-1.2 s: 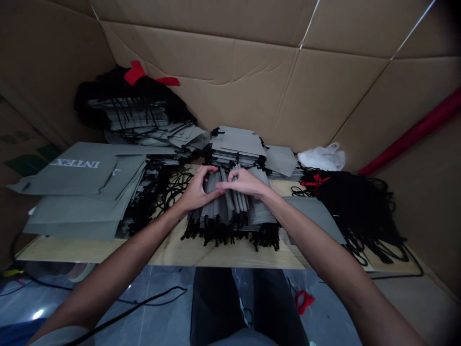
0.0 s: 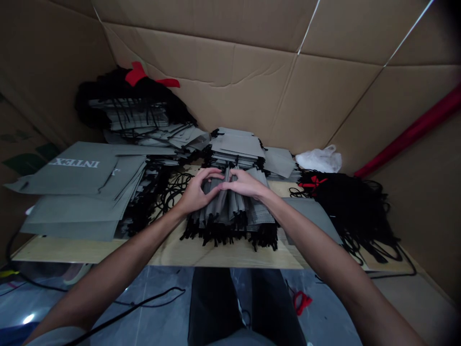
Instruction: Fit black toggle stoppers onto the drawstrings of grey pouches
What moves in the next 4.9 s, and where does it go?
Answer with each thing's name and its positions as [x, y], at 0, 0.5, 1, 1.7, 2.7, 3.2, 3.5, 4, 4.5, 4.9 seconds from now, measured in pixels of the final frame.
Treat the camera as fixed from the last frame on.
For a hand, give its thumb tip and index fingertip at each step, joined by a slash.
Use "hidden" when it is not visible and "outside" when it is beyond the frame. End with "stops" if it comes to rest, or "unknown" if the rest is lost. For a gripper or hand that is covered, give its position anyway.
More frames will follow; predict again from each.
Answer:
right hand: [215, 181]/[225, 184] [218, 180]/[224, 181] [221, 179]/[225, 179] [222, 180]/[224, 177] [228, 168]/[226, 168] [227, 171]/[225, 168] [227, 172]/[227, 169] [226, 174]/[228, 171] [223, 179]/[226, 177] [223, 180]/[227, 177]

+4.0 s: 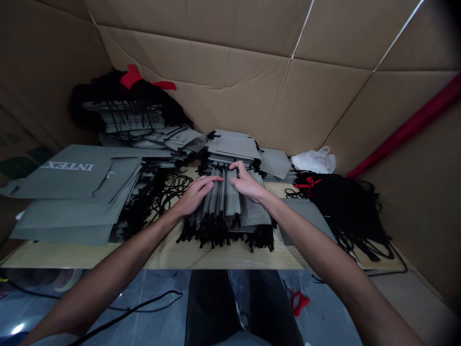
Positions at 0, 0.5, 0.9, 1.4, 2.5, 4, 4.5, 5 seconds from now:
stack of grey drawstring pouches: [225, 208] [226, 208] [227, 209] [226, 209] [225, 209] [256, 200] stops
grey INTEX drawstring pouch: [310, 219] [310, 219] [310, 219] [310, 219] [310, 219] [310, 219] [315, 209] [312, 174]
left hand: [219, 188]/[220, 181] [219, 187]/[220, 182] [216, 185]/[218, 178] [215, 182]/[215, 175] [217, 186]/[219, 177] [228, 197]/[229, 198] [265, 166]/[270, 169] [263, 149]/[275, 144]

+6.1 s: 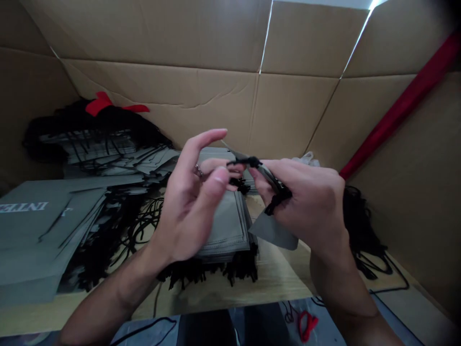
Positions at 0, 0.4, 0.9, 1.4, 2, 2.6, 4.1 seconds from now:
grey INTEX drawstring pouch: [270, 219] [267, 240] [251, 235] [252, 235] [245, 247] [248, 255] [228, 228]
grey INTEX drawstring pouch: [282, 233] [281, 255] [286, 247] [285, 244] [296, 253] [299, 262] [277, 231]
left hand: [232, 164]/[227, 131] [246, 192]/[243, 205] [244, 190]/[250, 200] [246, 195]/[256, 177] [237, 210]/[252, 210] [242, 216]/[247, 215] [238, 198]/[234, 209]
right hand: [260, 174]/[252, 181] [249, 201]/[241, 197] [251, 188]/[248, 189] [259, 185]/[254, 189] [257, 202]/[251, 206] [255, 210]/[251, 209] [255, 181]/[250, 185]

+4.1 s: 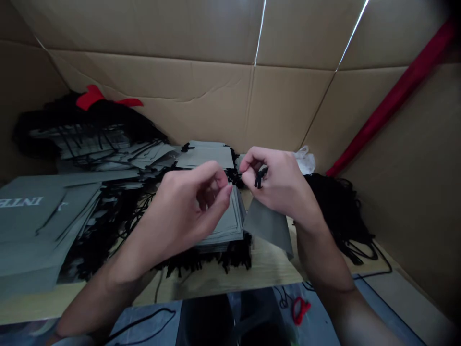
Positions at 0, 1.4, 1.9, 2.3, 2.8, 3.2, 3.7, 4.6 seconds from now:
grey INTEX drawstring pouch: [205, 207] [240, 260] [251, 207] [228, 192] [234, 194] [231, 196] [240, 219] [231, 211]
grey INTEX drawstring pouch: [268, 221] [371, 271] [322, 224] [315, 223] [306, 239] [272, 232] [294, 253] [270, 230]
left hand: [229, 190]/[225, 200] [211, 267]/[235, 251] [214, 173]/[218, 173] [204, 157]/[207, 159] [229, 179]/[248, 171] [229, 174]/[236, 165] [231, 171]/[236, 161] [236, 181]/[235, 173]
right hand: [248, 174]/[242, 177] [288, 193]/[289, 193] [281, 168]/[278, 175] [265, 167]/[287, 182] [245, 195]/[247, 175] [248, 186]/[245, 193] [232, 207]/[240, 199] [247, 183]/[238, 190]

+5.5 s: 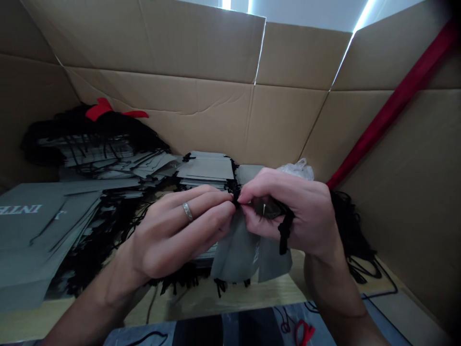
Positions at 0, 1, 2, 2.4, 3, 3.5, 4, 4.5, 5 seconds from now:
grey INTEX drawstring pouch: [236, 248] [235, 243] [230, 226] [230, 238] [229, 244] [231, 247] [229, 244] [228, 242] [225, 250]
grey INTEX drawstring pouch: [274, 252] [270, 254] [274, 254] [280, 256] [289, 261] [288, 261] [292, 262] [298, 258] [295, 265]
left hand: [228, 221]/[234, 223] [233, 212]/[233, 220] [239, 202]/[250, 180] [237, 201]/[244, 193] [240, 211]/[249, 205] [240, 213]/[248, 215] [243, 212]/[254, 207] [243, 204]/[251, 203] [246, 206]/[251, 217]
right hand: [248, 203]/[241, 213] [246, 201]/[242, 207] [239, 189]/[245, 188] [235, 197]/[250, 192] [235, 208]/[247, 186] [241, 200]/[250, 195] [236, 207]/[242, 198] [242, 202]/[246, 193] [233, 225]/[242, 200]

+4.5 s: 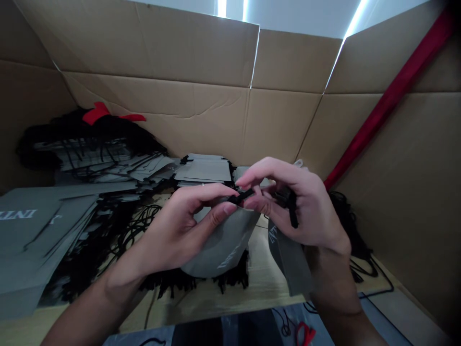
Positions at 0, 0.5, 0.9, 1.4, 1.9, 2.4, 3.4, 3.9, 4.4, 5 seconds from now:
grey INTEX drawstring pouch: [223, 242] [221, 250] [220, 255] [224, 244] [222, 245] [228, 246] [224, 258] [214, 253] [217, 255] [222, 250]
grey INTEX drawstring pouch: [290, 256] [288, 263] [295, 269] [270, 248] [271, 249] [271, 253] [269, 257] [274, 256] [277, 254] [284, 257]
left hand: [238, 205]/[246, 204] [241, 206]/[247, 217] [235, 217]/[243, 222] [226, 198]/[233, 205] [225, 198]/[236, 192] [225, 214]/[229, 212] [226, 211]/[232, 214] [240, 201]/[235, 190] [234, 206]/[240, 197] [246, 217]/[244, 205]
right hand: [237, 202]/[240, 193] [228, 226]/[237, 200] [231, 228]/[244, 211] [238, 197]/[243, 192] [246, 195]/[244, 198] [243, 203]/[240, 205] [244, 210]/[243, 210] [236, 204]/[244, 194] [230, 206]/[247, 199] [233, 209]/[249, 201]

